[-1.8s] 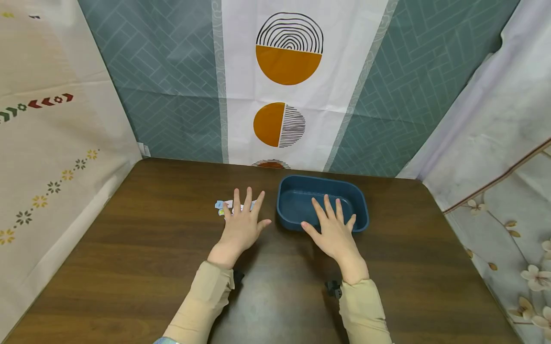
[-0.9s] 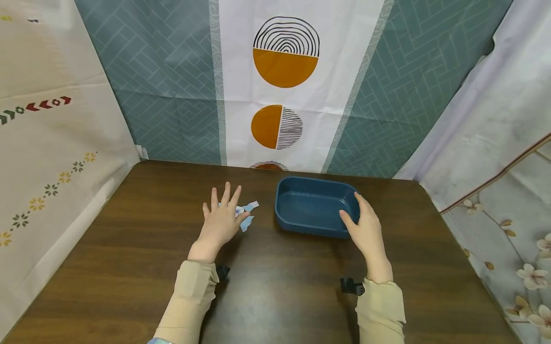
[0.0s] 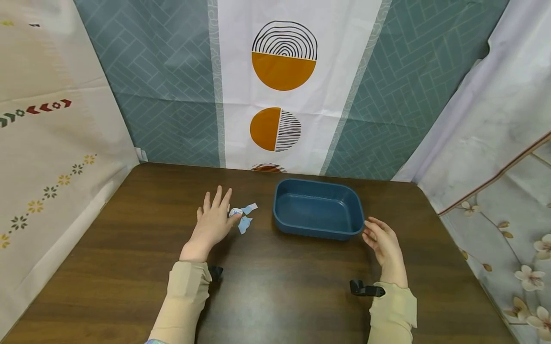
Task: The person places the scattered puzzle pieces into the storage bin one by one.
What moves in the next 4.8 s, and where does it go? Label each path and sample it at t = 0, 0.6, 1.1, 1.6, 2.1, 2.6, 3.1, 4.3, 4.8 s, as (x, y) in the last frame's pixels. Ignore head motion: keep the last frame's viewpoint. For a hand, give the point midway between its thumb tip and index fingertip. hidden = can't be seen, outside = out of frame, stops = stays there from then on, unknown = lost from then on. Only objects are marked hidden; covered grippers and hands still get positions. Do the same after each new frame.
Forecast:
left hand: (232, 201) (223, 210) (223, 221) (239, 229) (242, 228) (244, 227) (243, 229) (242, 221) (240, 220)

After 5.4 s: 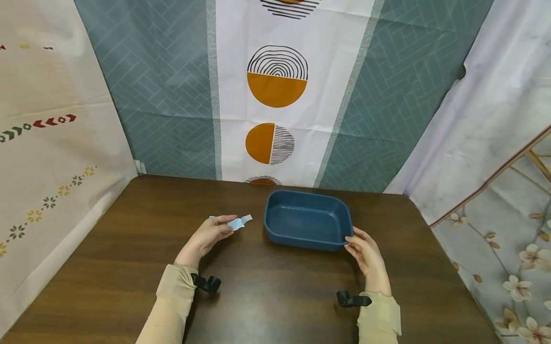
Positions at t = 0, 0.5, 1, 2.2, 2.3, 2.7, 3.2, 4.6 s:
light blue puzzle piece: (236, 224) (249, 212) (286, 208) (328, 216) (328, 217) (326, 218) stops
left hand: (231, 223) (245, 211) (282, 206) (326, 215) (325, 215) (321, 213) (321, 208) (285, 198)

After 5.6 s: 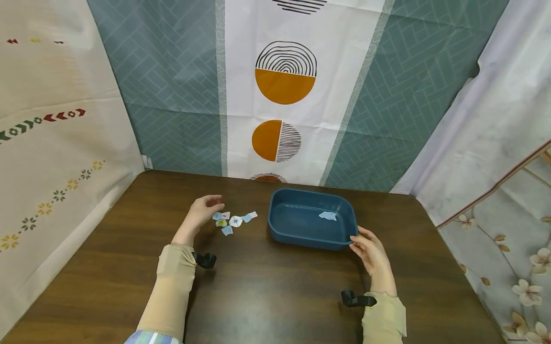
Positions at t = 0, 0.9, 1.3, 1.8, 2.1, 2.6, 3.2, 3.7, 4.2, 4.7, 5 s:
blue and white puzzle piece: (221, 216) (221, 216) (221, 216) (220, 215) (217, 209) (210, 210) (214, 210) (232, 208) (263, 197) (297, 196) (309, 198)
left hand: (219, 201) (212, 213) (214, 216) (213, 216) (209, 212) (202, 210) (207, 210) (224, 208) (255, 197) (291, 195) (303, 197)

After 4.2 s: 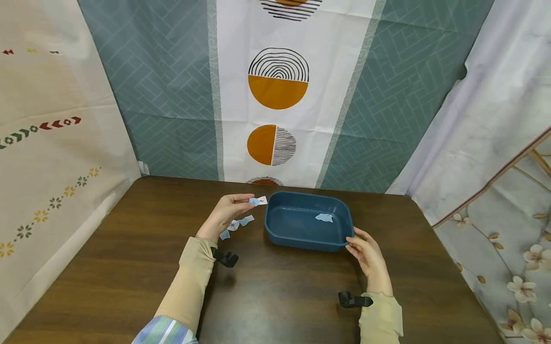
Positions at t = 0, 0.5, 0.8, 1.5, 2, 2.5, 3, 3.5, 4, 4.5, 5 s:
blue and white puzzle piece: (258, 201) (293, 198) (304, 201) (308, 214) stops
left hand: (251, 201) (286, 197) (299, 199) (304, 210) (303, 212) (303, 209) (303, 206) (291, 199) (252, 192) (223, 202) (213, 212)

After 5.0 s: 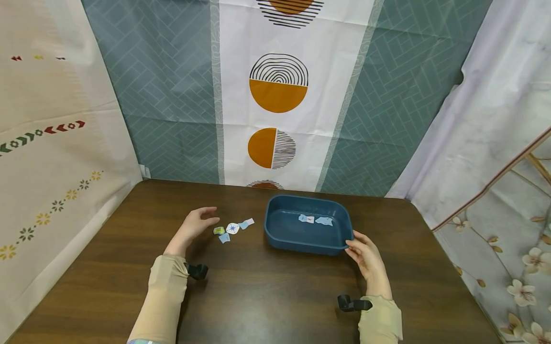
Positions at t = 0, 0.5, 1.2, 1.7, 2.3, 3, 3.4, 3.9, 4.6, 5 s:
yellow-green puzzle piece: (220, 230) (220, 230) (220, 230) (218, 226) (215, 221) (214, 223) (217, 222) (228, 213) (262, 202) (280, 201)
left hand: (214, 214) (215, 225) (216, 231) (215, 227) (211, 222) (210, 223) (212, 221) (223, 213) (257, 201) (275, 200)

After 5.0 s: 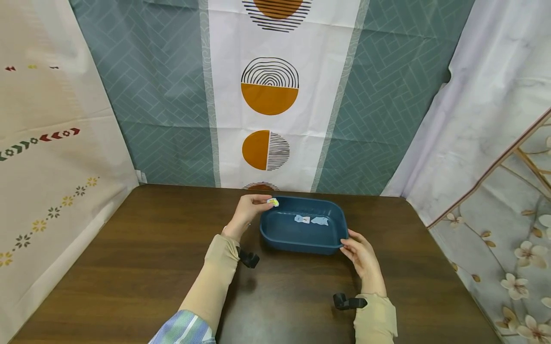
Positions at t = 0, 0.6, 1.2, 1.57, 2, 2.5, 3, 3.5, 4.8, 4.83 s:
yellow-green puzzle piece: (274, 202) (289, 206) (289, 213) (290, 215) (288, 218) stops
left hand: (270, 201) (285, 205) (286, 211) (287, 213) (285, 215) (278, 214) (283, 211) (282, 206) (222, 214) (221, 215)

